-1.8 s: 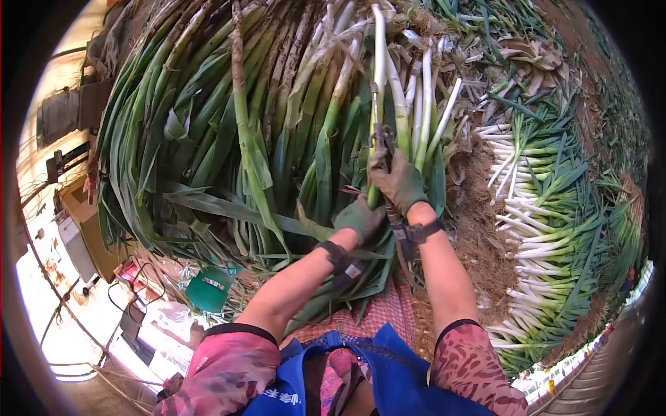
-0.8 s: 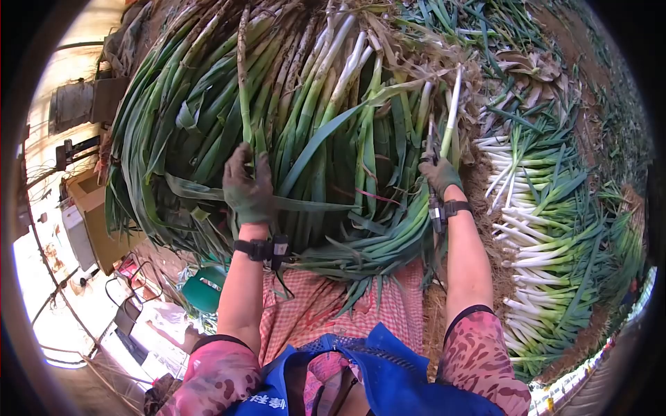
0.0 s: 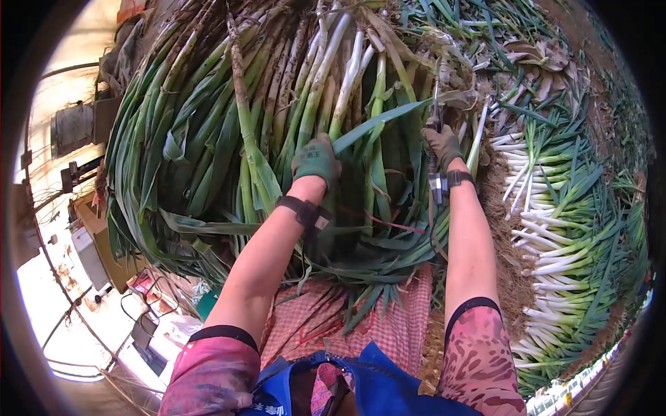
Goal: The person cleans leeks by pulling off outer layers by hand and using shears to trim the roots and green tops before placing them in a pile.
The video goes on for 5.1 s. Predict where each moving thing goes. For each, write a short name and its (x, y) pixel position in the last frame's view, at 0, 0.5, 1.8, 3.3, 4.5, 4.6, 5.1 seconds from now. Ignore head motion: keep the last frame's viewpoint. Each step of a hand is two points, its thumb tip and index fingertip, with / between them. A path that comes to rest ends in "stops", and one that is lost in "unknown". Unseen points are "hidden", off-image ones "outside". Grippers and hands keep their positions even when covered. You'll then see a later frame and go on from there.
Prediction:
metal trimming tool with hose: (435, 123) (373, 162) (350, 192) (446, 179) (393, 114) (393, 113) (396, 122)
thick leek with long loose leaf: (337, 120) (349, 114) (337, 131) (437, 137) hidden hidden hidden
leek with light green stalk: (376, 125) (376, 125) (376, 125) (376, 125) (391, 179) stops
left hand: (338, 163)/(324, 147) (354, 155)/(350, 148) (311, 148)/(324, 169) (435, 182)/(422, 159) (393, 236)/(381, 226) (392, 238)/(381, 226) (396, 242)/(386, 226)
right hand: (422, 131)/(430, 130) (362, 187)/(365, 175) (342, 224)/(349, 216) (433, 205)/(438, 195) (387, 137)/(394, 140) (389, 134)/(396, 135) (395, 146)/(402, 144)

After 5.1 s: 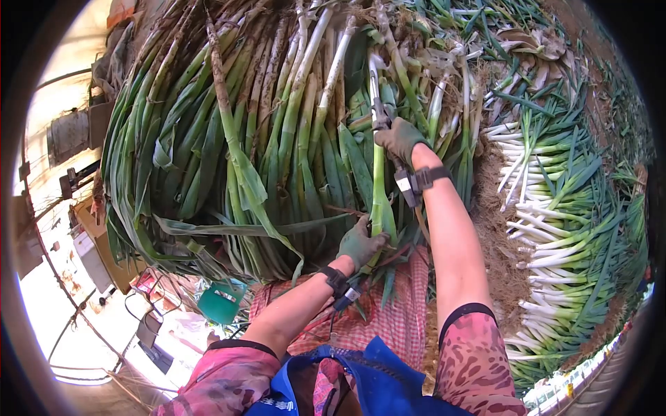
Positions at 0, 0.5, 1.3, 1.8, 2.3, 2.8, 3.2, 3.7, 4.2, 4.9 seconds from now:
metal trimming tool with hose: (380, 116) (476, 137) (432, 202) (423, 238) (421, 233) (359, 214) (359, 149) (352, 147) (442, 141) (318, 232)
leek with light green stalk: (379, 177) (457, 178) (447, 146) (447, 146) (447, 146) (447, 146) (447, 146) (447, 146) hidden hidden
leek with papery skin: (406, 83) (406, 83) (406, 74) (411, 79) (403, 80) (342, 157) (331, 182) (327, 186) (423, 180) (318, 200)
long leek with muddy stem: (231, 137) (231, 137) (231, 137) (231, 137) (231, 137) (231, 137) (231, 137) (231, 137) (231, 137) (285, 164)
left hand: (384, 237)/(374, 220) (357, 179)/(345, 154) (423, 98)/(409, 92) (418, 88)/(406, 89) (411, 80)/(407, 81) (347, 196)/(342, 191) (341, 229)/(336, 225) (347, 233)/(341, 229) (250, 163)/(223, 147) (297, 207)/(291, 198)
right hand: (379, 142)/(387, 139) (462, 150)/(468, 138) (427, 207)/(420, 197) (414, 243)/(409, 240) (411, 249)/(408, 245) (350, 233)/(359, 237) (347, 158)/(363, 167) (345, 159)/(361, 165) (428, 156)/(441, 158) (316, 260)/(327, 251)

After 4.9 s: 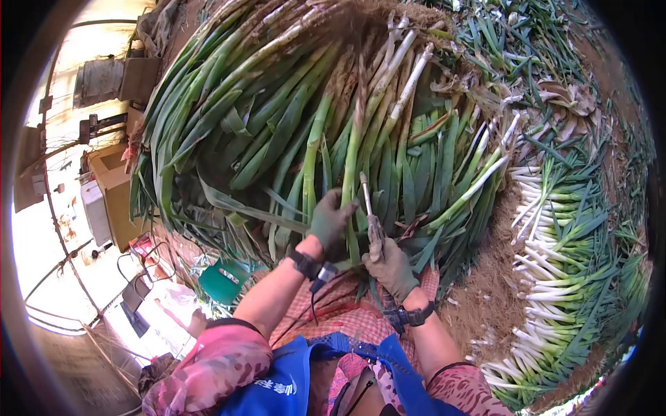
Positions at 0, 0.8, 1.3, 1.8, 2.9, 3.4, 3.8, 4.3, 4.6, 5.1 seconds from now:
metal trimming tool with hose: (374, 229) (370, 184) (363, 130) (366, 120) (432, 156) (371, 223) (364, 235) (372, 176) (384, 156) (449, 142)
long leek with muddy stem: (352, 161) (348, 180) (347, 174) (359, 184) hidden hidden hidden hidden hidden hidden
leek with brown-streaked skin: hidden hidden hidden hidden (292, 104) (358, 155) (351, 161) (357, 164) (363, 166) (431, 185)
left hand: (357, 202)/(350, 193) (355, 212)/(352, 201) (355, 219)/(353, 211) (362, 237)/(361, 229) (294, 139)/(276, 128) (357, 181)/(354, 171) (352, 184)/(357, 187) (356, 203)/(354, 198) (360, 210)/(361, 203) (386, 214)/(371, 191)
right hand: (367, 253)/(377, 248) (367, 191)/(379, 201) (357, 142)/(373, 147) (357, 132)/(374, 134) (416, 177)/(425, 174) (360, 246)/(368, 246) (360, 254)/(369, 252) (367, 184)/(378, 192) (376, 170)/(391, 173) (430, 155)/(439, 151)

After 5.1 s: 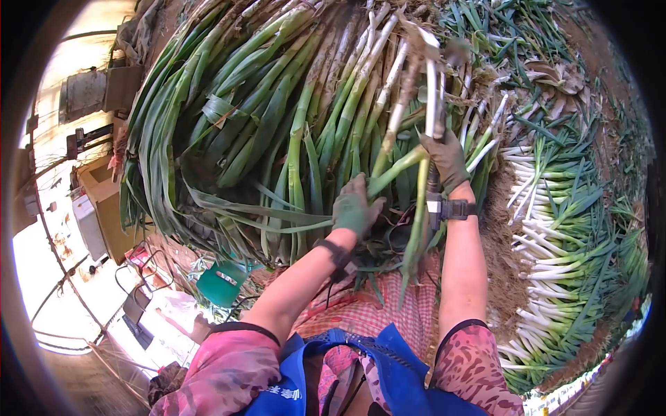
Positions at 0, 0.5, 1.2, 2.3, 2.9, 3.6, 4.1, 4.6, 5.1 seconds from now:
metal trimming tool with hose: (439, 123) (401, 212) (414, 173) (416, 188) (390, 195) (395, 191) (386, 173) (359, 98) (405, 116)
leek with brown-streaked skin: (425, 166) (437, 173) (437, 173) hidden hidden hidden hidden hidden hidden
muddy leek with bushy roots: (387, 146) (403, 160) (407, 168) (454, 152) stops
leek with tapered dirty stem: (295, 144) (295, 144) (295, 144) (304, 101) (364, 124) (372, 136) (361, 139) (362, 148) (406, 164)
left hand: (380, 201)/(363, 178) (389, 208)/(376, 189) (398, 208)/(392, 199) (317, 110)/(298, 97) (370, 151)/(353, 143) (375, 165)/(378, 161) (368, 169)/(368, 162) (366, 175)/(368, 169) (394, 208)/(385, 185)
right hand: (421, 137)/(429, 133) (396, 224)/(401, 228) (408, 183)/(415, 189) (404, 202)/(412, 204) (382, 215)/(391, 211) (393, 213)/(398, 209) (385, 187)/(396, 193) (354, 115)/(357, 112) (395, 135)/(403, 128)

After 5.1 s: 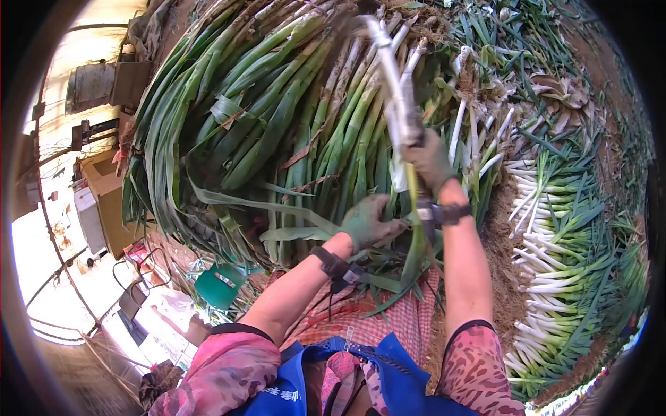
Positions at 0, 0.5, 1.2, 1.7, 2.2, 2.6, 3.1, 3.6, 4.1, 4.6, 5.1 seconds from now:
metal trimming tool with hose: (412, 127) (433, 160) (392, 121) (390, 113) (473, 149) (415, 208) (424, 128) (445, 172) (417, 192) (383, 210) (391, 180)
leek with tapered dirty stem: (411, 175) (456, 164) (456, 164) (456, 164) hidden hidden hidden hidden hidden hidden hidden
thick white leek: hidden (384, 121) (372, 121) (380, 143) (449, 153) stops
thin crooked leek: hidden (378, 116) (369, 116) (374, 136) (414, 164) (418, 161) (418, 174) (456, 208) (478, 204) stops
left hand: (398, 218)/(390, 194) (371, 171)/(356, 161) (361, 166)/(354, 162) (371, 184)/(368, 180) (410, 200)/(398, 194) (408, 205)/(404, 201) (409, 221)/(405, 215) (416, 236)/(418, 222) (378, 173)/(369, 159) (372, 191)/(357, 176) (373, 186)/(359, 178)
right hand: (402, 146)/(410, 139) (419, 180)/(424, 176) (376, 138)/(380, 137) (374, 128)/(380, 125) (457, 167)/(461, 162) (407, 225)/(410, 228) (413, 147)/(417, 148) (440, 185)/(453, 182) (407, 205)/(414, 205) (375, 225)/(385, 224) (385, 190)/(396, 194)

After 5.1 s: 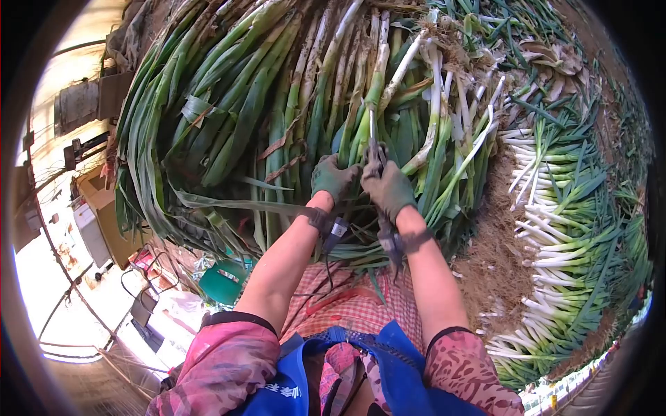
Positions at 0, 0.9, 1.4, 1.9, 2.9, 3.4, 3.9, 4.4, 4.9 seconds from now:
metal trimming tool with hose: (374, 158) (403, 166) (415, 211) (417, 206) (417, 207) (430, 230) (419, 209) (400, 196) (383, 186)
thick rootless leek: (363, 130) (369, 112) (178, 176) (136, 308) hidden hidden hidden hidden hidden
loose leek outer layers: hidden hidden hidden hidden (373, 94) (336, 42) hidden hidden hidden
leek with pale bent stem: (383, 104) (383, 104) (383, 104) (383, 104) (383, 104) (383, 104) (383, 104) (386, 102) (379, 121)
left hand: (356, 166)/(342, 159) (372, 138)/(358, 126) (178, 167)/(190, 159) (168, 332)/(161, 333) (386, 140)/(352, 110) (348, 51)/(334, 45) (370, 120)/(355, 101) (387, 120)/(374, 115) (374, 150)/(373, 152)
right hand: (367, 169)/(381, 172) (389, 184)/(398, 182) (403, 203)/(405, 197) (411, 223)/(418, 215) (401, 229)/(414, 222) (416, 246)/(427, 243) (404, 229)/(413, 227) (386, 220)/(391, 209) (373, 208)/(384, 205)

